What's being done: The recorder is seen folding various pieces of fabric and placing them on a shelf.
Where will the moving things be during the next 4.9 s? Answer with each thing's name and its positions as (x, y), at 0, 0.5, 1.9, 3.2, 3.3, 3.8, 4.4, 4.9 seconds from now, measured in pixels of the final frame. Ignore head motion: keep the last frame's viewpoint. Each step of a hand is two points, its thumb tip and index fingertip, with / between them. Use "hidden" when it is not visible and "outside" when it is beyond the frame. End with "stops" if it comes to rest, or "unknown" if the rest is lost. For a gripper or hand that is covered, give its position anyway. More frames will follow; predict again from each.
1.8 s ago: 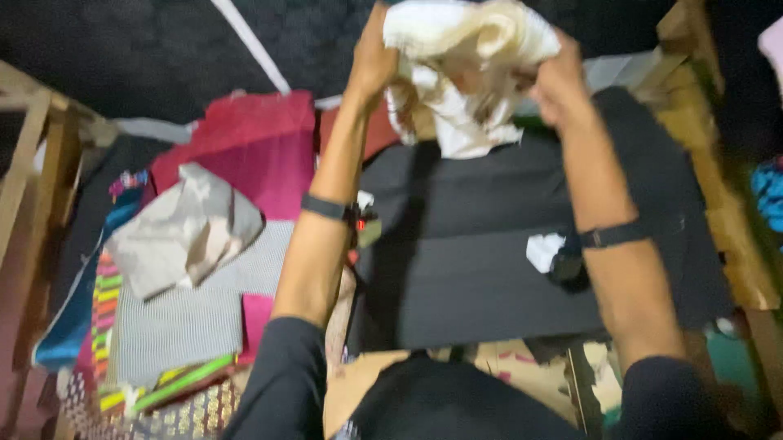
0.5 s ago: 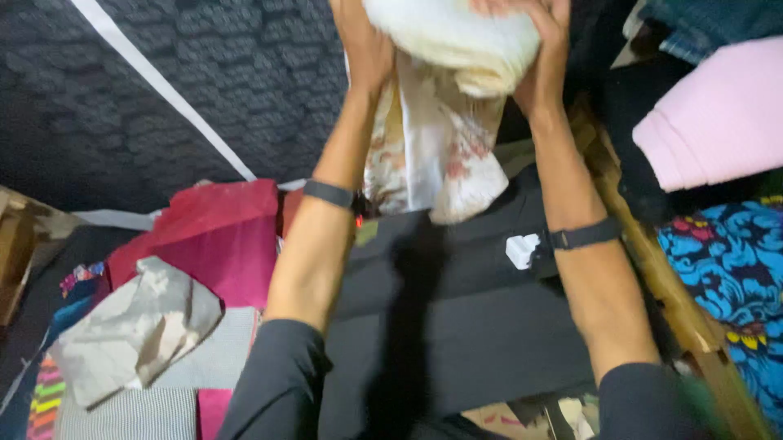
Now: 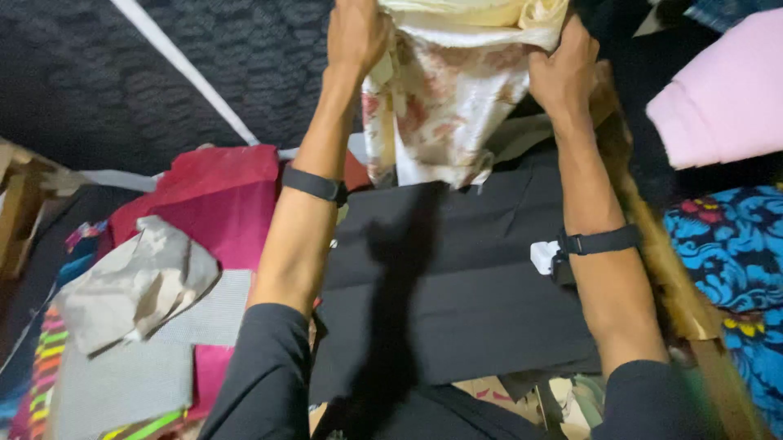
white floral fabric: (453, 76) (453, 115) (510, 81) (446, 345) (450, 350) (454, 321) (435, 286) (438, 277)
left hand: (377, 14)/(371, 5) (380, 114)/(382, 68) (452, 22)/(452, 16) outside/(393, 433) outside outside/(400, 422) (380, 358)/(378, 341) (382, 342)/(372, 340)
right hand: (542, 44)/(545, 22) (514, 75)/(534, 55) (614, 50)/(647, 29) outside/(524, 432) outside outside/(540, 416) (508, 341)/(512, 337) (498, 322)/(508, 325)

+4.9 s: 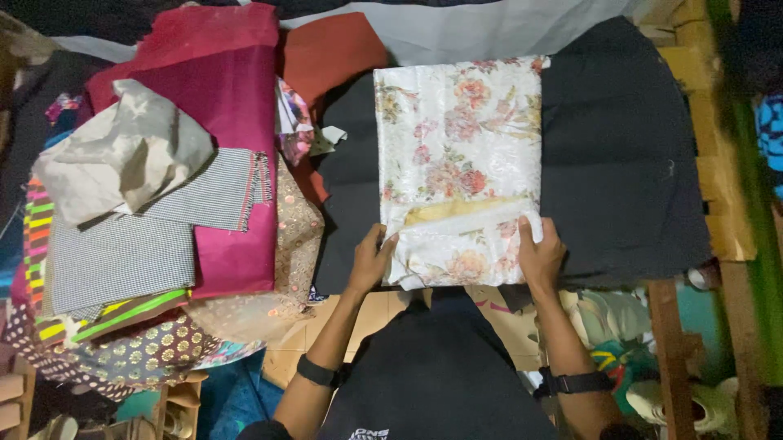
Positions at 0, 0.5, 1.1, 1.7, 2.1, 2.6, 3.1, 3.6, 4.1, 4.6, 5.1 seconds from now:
left hand: (396, 237)/(385, 236) (403, 263)/(376, 249) (392, 256)/(389, 253) (417, 283)/(403, 267) (399, 276)/(405, 243) (413, 267)/(404, 215) (389, 225)/(390, 192) (390, 231)/(387, 209) (386, 256)/(379, 243) (385, 232)/(367, 202) (378, 230)/(386, 207)
right hand: (523, 220)/(532, 225) (530, 230)/(537, 231) (539, 227)/(544, 229) (519, 233)/(528, 228) (515, 313)/(524, 232) (553, 232)/(551, 208) (519, 241)/(519, 217) (544, 230)/(547, 228) (529, 301)/(527, 271) (529, 236)/(559, 210) (524, 233)/(527, 208)

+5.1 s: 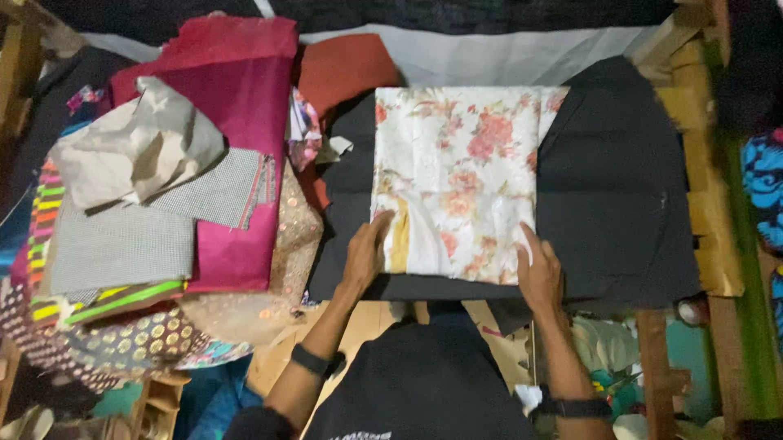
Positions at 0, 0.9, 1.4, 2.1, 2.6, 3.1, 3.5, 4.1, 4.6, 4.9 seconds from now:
white floral fabric: (456, 183) (461, 176) (455, 171) (452, 176) (456, 162) (455, 207) (464, 180) (463, 164) (458, 157) (456, 158)
left hand: (380, 234)/(389, 213) (418, 272)/(421, 249) (387, 235)/(384, 217) (379, 238)/(384, 222) (375, 197)/(377, 180) (365, 278)/(369, 267) (376, 216)/(374, 220) (382, 184)/(375, 176) (382, 191)/(366, 177) (398, 238)/(387, 188)
right hand: (520, 248)/(524, 224) (475, 255)/(485, 220) (511, 252)/(522, 222) (514, 253)/(530, 219) (521, 231)/(538, 199) (546, 317)/(539, 294) (536, 257)/(539, 244) (521, 198)/(533, 193) (511, 197)/(545, 178) (505, 229)/(530, 192)

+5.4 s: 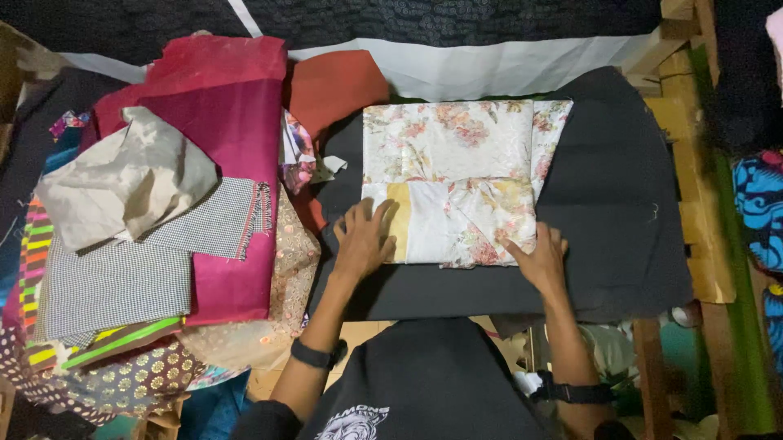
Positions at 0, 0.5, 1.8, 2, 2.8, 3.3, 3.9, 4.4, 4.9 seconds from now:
white floral fabric: (453, 183) (451, 186) (388, 22) (421, 10) (477, 21) (449, 168) (449, 225) (464, 235) (448, 225)
left hand: (395, 240)/(391, 203) (442, 240)/(442, 200) outside outside outside (423, 224)/(421, 200) (392, 304)/(400, 292) (411, 337)/(425, 351) (421, 250)/(414, 250)
right hand: (504, 244)/(535, 226) (509, 267)/(529, 231) unknown

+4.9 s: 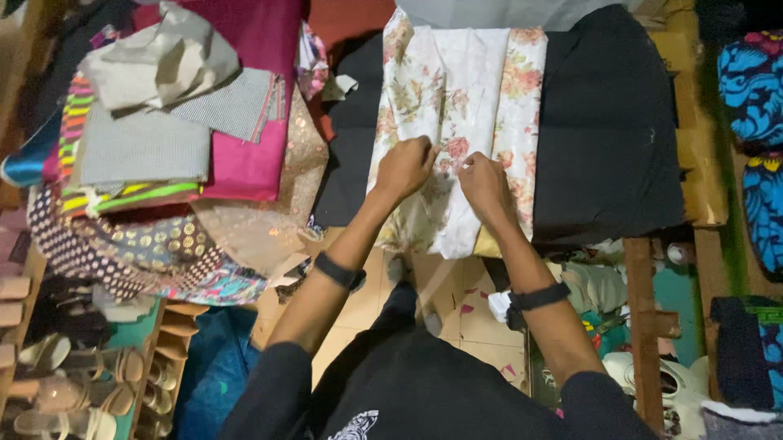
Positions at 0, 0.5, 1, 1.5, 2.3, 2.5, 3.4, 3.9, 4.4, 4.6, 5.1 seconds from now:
white floral fabric: (458, 134) (455, 154) (456, 149) (463, 129) (471, 138) (469, 140) (458, 141) (458, 151) (456, 141) stops
left hand: (432, 154)/(425, 158) (446, 126)/(451, 121) (450, 89)/(464, 57) (525, 71)/(548, 44) (499, 109)/(488, 90) (496, 122)/(482, 93) (469, 109)/(450, 91) (486, 91)/(493, 82) (470, 98)/(465, 95) (465, 66)/(455, 63) (514, 24)/(515, 16)
right hand: (461, 171)/(469, 163) (471, 149)/(477, 144) (482, 108)/(497, 94) (527, 87)/(541, 88) (562, 101)/(601, 75) (541, 116)/(591, 92) (499, 116)/(513, 98) (515, 117)/(510, 110) (484, 64)/(508, 54) (475, 59)/(492, 41) (531, 53)/(524, 56)

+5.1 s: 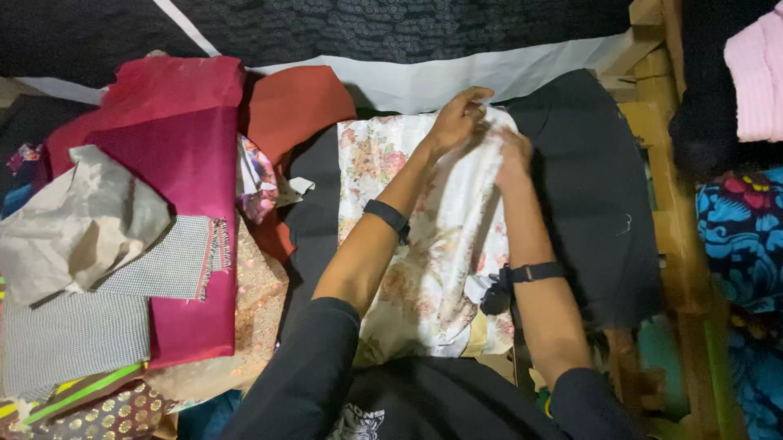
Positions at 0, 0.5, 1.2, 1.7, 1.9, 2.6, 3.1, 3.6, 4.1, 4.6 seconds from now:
white floral fabric: (431, 235) (433, 230) (429, 228) (424, 227) (423, 224) (424, 206) (421, 229) (433, 250) (430, 255) (433, 268)
left hand: (477, 113)/(478, 98) (464, 122)/(476, 88) (464, 114)/(489, 78) (444, 55)/(448, 48) (442, 62)/(441, 34) (463, 213)/(483, 203) (503, 263)/(503, 250) (444, 352)/(448, 335) (472, 383)/(469, 375) (409, 380)/(435, 363)
right hand: (498, 133)/(491, 134) (490, 126)/(504, 112) (491, 121)/(489, 123) (466, 134)/(454, 133) (471, 146)/(469, 148) (468, 235)/(489, 232) (472, 280)/(480, 270) (475, 322)/(509, 312) (506, 330)/(524, 310) (526, 346)/(545, 329)

